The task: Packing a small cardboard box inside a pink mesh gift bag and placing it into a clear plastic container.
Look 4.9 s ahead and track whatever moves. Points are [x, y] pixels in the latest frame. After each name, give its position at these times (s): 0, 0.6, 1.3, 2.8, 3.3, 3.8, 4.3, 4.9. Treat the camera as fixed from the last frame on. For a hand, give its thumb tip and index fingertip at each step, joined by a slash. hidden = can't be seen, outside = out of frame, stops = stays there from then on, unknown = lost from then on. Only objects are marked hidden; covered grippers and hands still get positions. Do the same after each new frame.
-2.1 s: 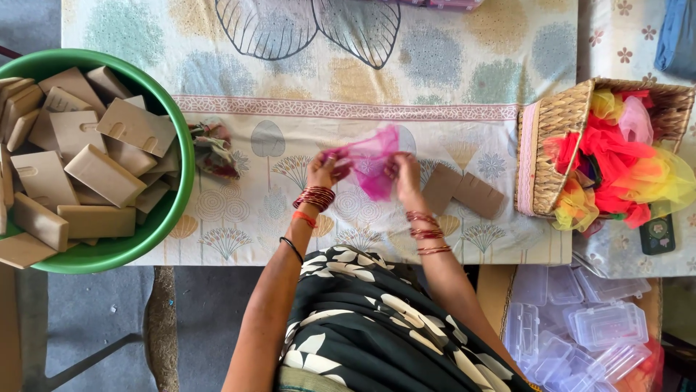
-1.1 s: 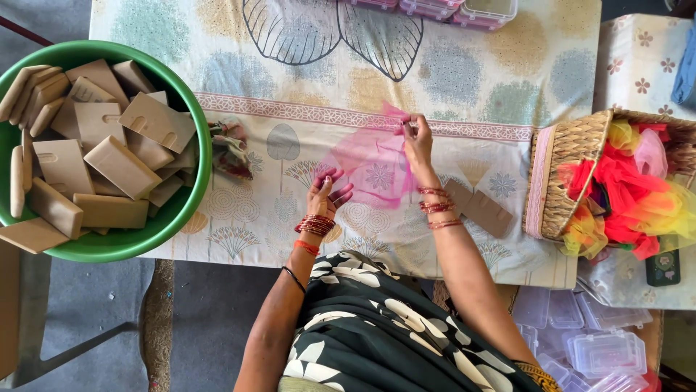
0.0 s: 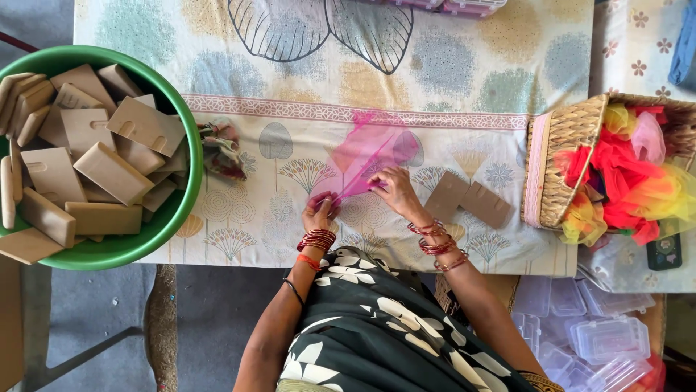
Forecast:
pink mesh gift bag: [371, 156] [372, 186] [376, 171] stops
small brown cardboard box: [446, 197] [446, 197] [446, 197] [444, 154] [379, 162] stops
small brown cardboard box: [486, 205] [486, 205] [486, 205] [486, 205] [486, 205] [486, 205] [484, 205] [389, 179]
left hand: [330, 199]/[328, 193] [338, 215]/[321, 209] [333, 134]/[325, 131] [334, 218]/[341, 215] [343, 205]/[344, 190] [348, 199]/[352, 186] [350, 196]/[354, 183] [380, 192]/[386, 150]
right hand: [368, 190]/[371, 183] [431, 207]/[416, 212] [414, 136]/[420, 129] [456, 168]/[459, 164] [394, 178]/[396, 171] [427, 186]/[433, 174] [477, 226]/[500, 193] [380, 200]/[406, 144]

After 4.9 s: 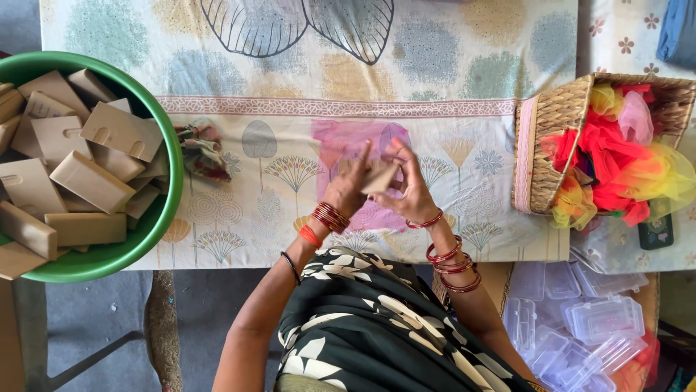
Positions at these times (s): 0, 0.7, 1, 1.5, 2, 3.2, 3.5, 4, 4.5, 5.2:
pink mesh gift bag: [359, 174] [359, 174] [359, 174] [359, 174] [359, 174] [370, 184] [370, 188] stops
small brown cardboard box: [378, 179] [367, 167] [365, 177] stops
left hand: [371, 189]/[374, 146] [342, 157]/[332, 134] [346, 194]/[353, 158] [343, 194]/[351, 159] [344, 193]/[351, 160] [331, 160]/[335, 159] [329, 184]/[334, 183] [306, 192]/[315, 187] [360, 180]/[358, 146] [352, 184]/[359, 157]
right hand: [371, 200]/[394, 141] [373, 194]/[374, 145] [378, 199]/[366, 160] [384, 200]/[378, 156] [386, 197]/[380, 156] [399, 171]/[401, 165] [402, 184]/[398, 183] [414, 190]/[404, 188] [381, 180]/[380, 149] [380, 186]/[376, 157]

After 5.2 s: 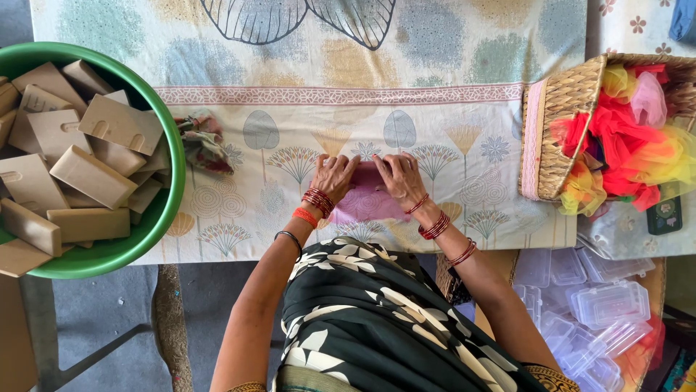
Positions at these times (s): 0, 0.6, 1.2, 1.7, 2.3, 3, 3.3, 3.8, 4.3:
pink mesh gift bag: [368, 191] [364, 200] [367, 203] [371, 213] [371, 189] [368, 191] [374, 191] [373, 190] [361, 186]
left hand: [349, 182]/[357, 155] [343, 202]/[353, 189] [358, 215]/[354, 181] [343, 220]/[349, 203] [342, 195]/[352, 189] [347, 186]/[355, 185] [367, 189]/[376, 184] [368, 185]/[372, 179] [365, 205]/[377, 188]
right hand: [378, 184]/[373, 155] [382, 203]/[371, 188] [374, 216]/[373, 181] [387, 224]/[387, 202] [397, 189]/[391, 186] [385, 192]/[381, 187] [379, 189]/[379, 177] [380, 191]/[382, 184] [374, 193]/[378, 187]

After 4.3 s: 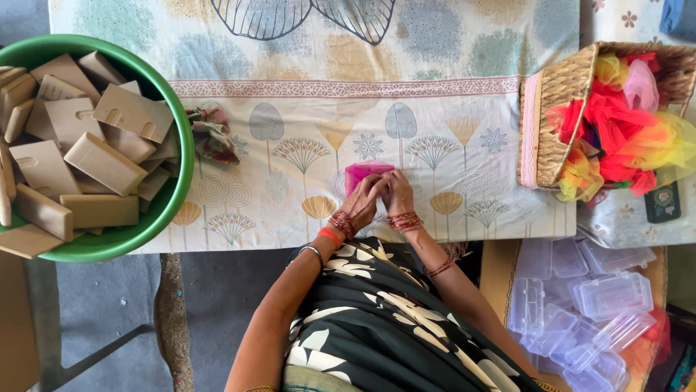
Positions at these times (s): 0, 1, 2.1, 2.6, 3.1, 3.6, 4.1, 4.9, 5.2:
pink mesh gift bag: [367, 176] [317, 171] [228, 249] [182, 290] [246, 189] [281, 159] [232, 224] [251, 219] [252, 213]
clear plastic container: hidden hidden [562, 120] [609, 170] [643, 314] [433, 212] [335, 170] [310, 177] [309, 175]
left hand: [370, 195]/[383, 177] [311, 188]/[305, 165] unknown
right hand: [380, 183]/[383, 177] [310, 192]/[310, 164] [545, 146]/[557, 141] [601, 185]/[645, 169] [645, 322]/[673, 337] [445, 231]/[467, 219] [355, 182]/[360, 169] [329, 203]/[327, 192] [333, 195]/[329, 192]

